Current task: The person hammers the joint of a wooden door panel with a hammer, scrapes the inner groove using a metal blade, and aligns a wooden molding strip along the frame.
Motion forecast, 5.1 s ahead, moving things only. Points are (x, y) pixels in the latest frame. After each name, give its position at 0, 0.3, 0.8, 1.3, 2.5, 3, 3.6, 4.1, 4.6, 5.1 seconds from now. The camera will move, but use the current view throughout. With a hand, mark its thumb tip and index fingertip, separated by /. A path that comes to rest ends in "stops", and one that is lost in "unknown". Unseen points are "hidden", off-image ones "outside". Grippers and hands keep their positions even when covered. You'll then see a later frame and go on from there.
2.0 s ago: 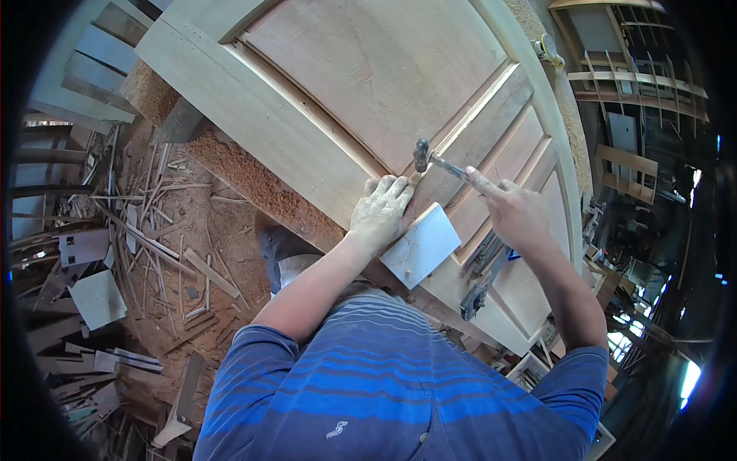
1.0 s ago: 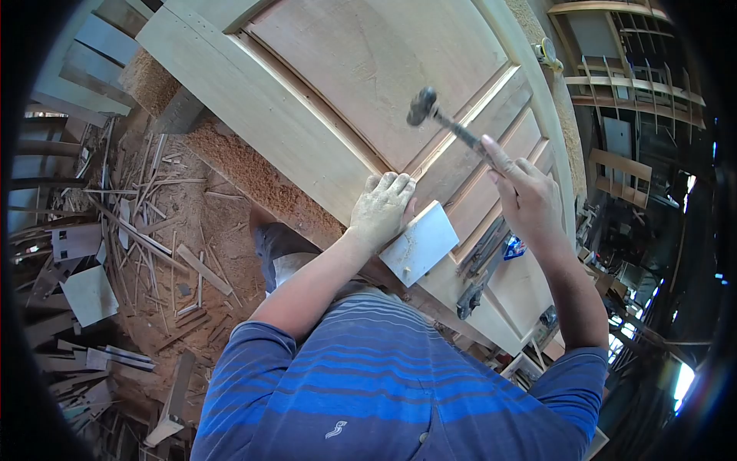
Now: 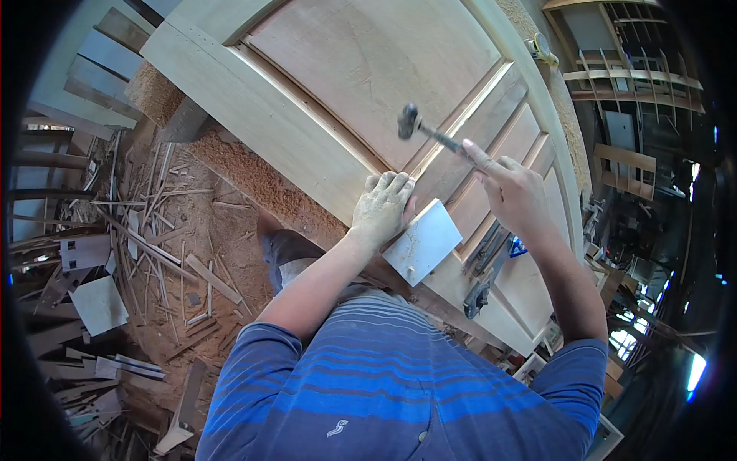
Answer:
ball-peen hammer: (438, 137) (440, 145) (444, 163) (449, 172) (436, 158) (439, 155) (440, 162) (438, 147) (444, 136) (441, 168)
right hand: (483, 178)/(463, 145) (488, 180)/(467, 150) (492, 187)/(468, 163) (482, 201)/(472, 175) (477, 182)/(460, 152) (483, 184)/(469, 155) (489, 186)/(466, 159) (487, 183)/(470, 151) (491, 183)/(475, 150) (490, 191)/(469, 164)

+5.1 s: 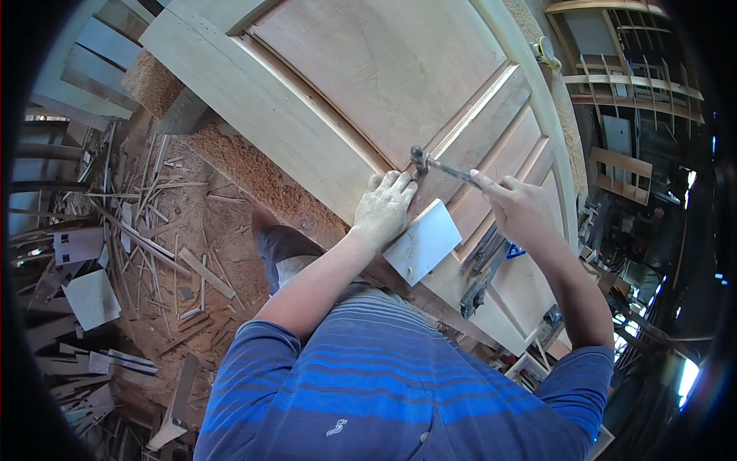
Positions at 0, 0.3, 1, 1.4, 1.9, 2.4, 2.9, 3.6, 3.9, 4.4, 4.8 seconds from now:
ball-peen hammer: (447, 169) (452, 140) (453, 170) (452, 166) (450, 155) (454, 170) (453, 164) (519, 195) (514, 255) (493, 245) (489, 247)
right hand: (494, 194)/(475, 167) (497, 188)/(482, 155) (495, 192)/(479, 164) (496, 193)/(479, 166) (495, 193)/(478, 166) (495, 194)/(476, 168) (492, 196)/(478, 169) (515, 233)/(525, 210) (490, 276)/(502, 266) (466, 263)/(471, 253) (462, 262)/(468, 252)

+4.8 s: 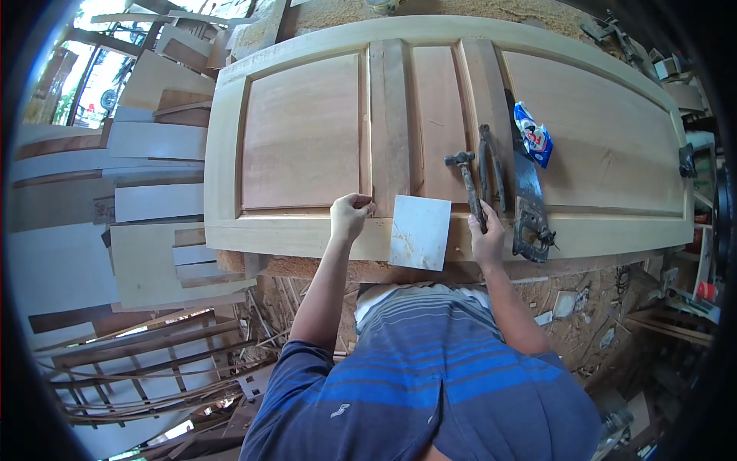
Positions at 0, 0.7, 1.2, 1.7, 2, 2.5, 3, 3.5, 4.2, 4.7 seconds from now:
dark metal pincers: (489, 164) (489, 164) (489, 164) (486, 154) (500, 156) (432, 197) (432, 217) (428, 234) (439, 242) (444, 241)
small nail: hidden hidden hidden hidden hidden (386, 171) (392, 194) (396, 218) (419, 223) (425, 216)
left hand: (373, 205)/(370, 201) (398, 184)/(397, 179) (421, 188)/(416, 184) (416, 180)/(416, 181) (415, 180)/(413, 173) (372, 165)/(375, 158) (382, 192)/(384, 184) (387, 217)/(389, 211) (414, 225)/(414, 214) (421, 215)/(419, 208)
right hand: (472, 217)/(478, 203) (470, 216)/(478, 201) (467, 220)/(480, 201) (482, 189)/(496, 160) (495, 181)/(503, 170) (437, 224)/(429, 202) (439, 245)/(429, 215) (441, 255)/(429, 228) (443, 264)/(457, 266) (448, 266)/(452, 270)

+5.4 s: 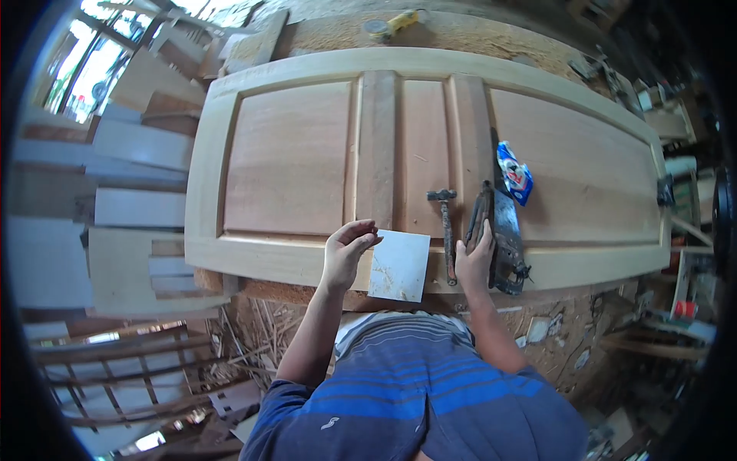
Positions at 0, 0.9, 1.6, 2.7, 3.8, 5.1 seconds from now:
ball-peen hammer: (447, 229) (453, 196) (358, 69) (341, 79) stops
small nail: (379, 236) hidden (347, 93) (347, 98) hidden hidden
left hand: (370, 231)/(371, 223) (348, 101)/(348, 101) (352, 94)/(348, 98) (354, 97)/(350, 102) (349, 112)/(355, 106) (351, 110)/(356, 106)
right hand: (461, 242)/(488, 220) (441, 225)/(446, 221) (374, 76)/(373, 67) (363, 72)/(348, 70) stops

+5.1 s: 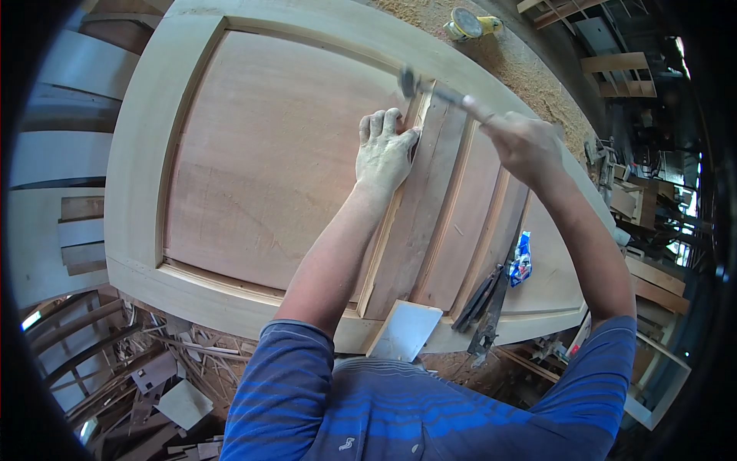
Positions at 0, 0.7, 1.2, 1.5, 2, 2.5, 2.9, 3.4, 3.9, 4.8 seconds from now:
ball-peen hammer: (442, 95) (443, 108) (442, 97) (447, 108) (447, 93) (442, 105) (443, 104) (436, 91) (438, 107) (442, 110)

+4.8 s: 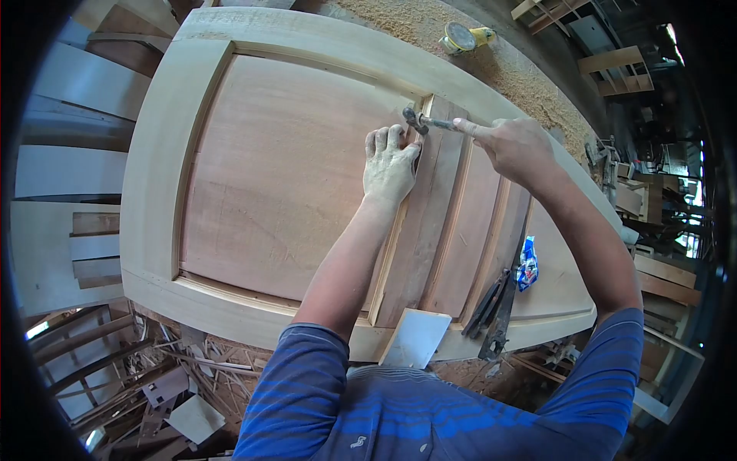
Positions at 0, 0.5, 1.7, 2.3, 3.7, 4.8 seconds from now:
ball-peen hammer: (439, 123) (429, 113) (429, 116) (427, 115) (505, 240) (483, 251)
left hand: (413, 156)/(417, 149) (413, 155)/(418, 150) (408, 156)/(417, 149) (410, 155)/(417, 150) (413, 147)/(424, 127) (422, 137)/(434, 119)
right hand: (483, 136)/(458, 118) (479, 135)/(450, 117) (482, 134)/(449, 118) (486, 129)/(447, 115) (502, 271)/(516, 251) (473, 280)/(491, 263)

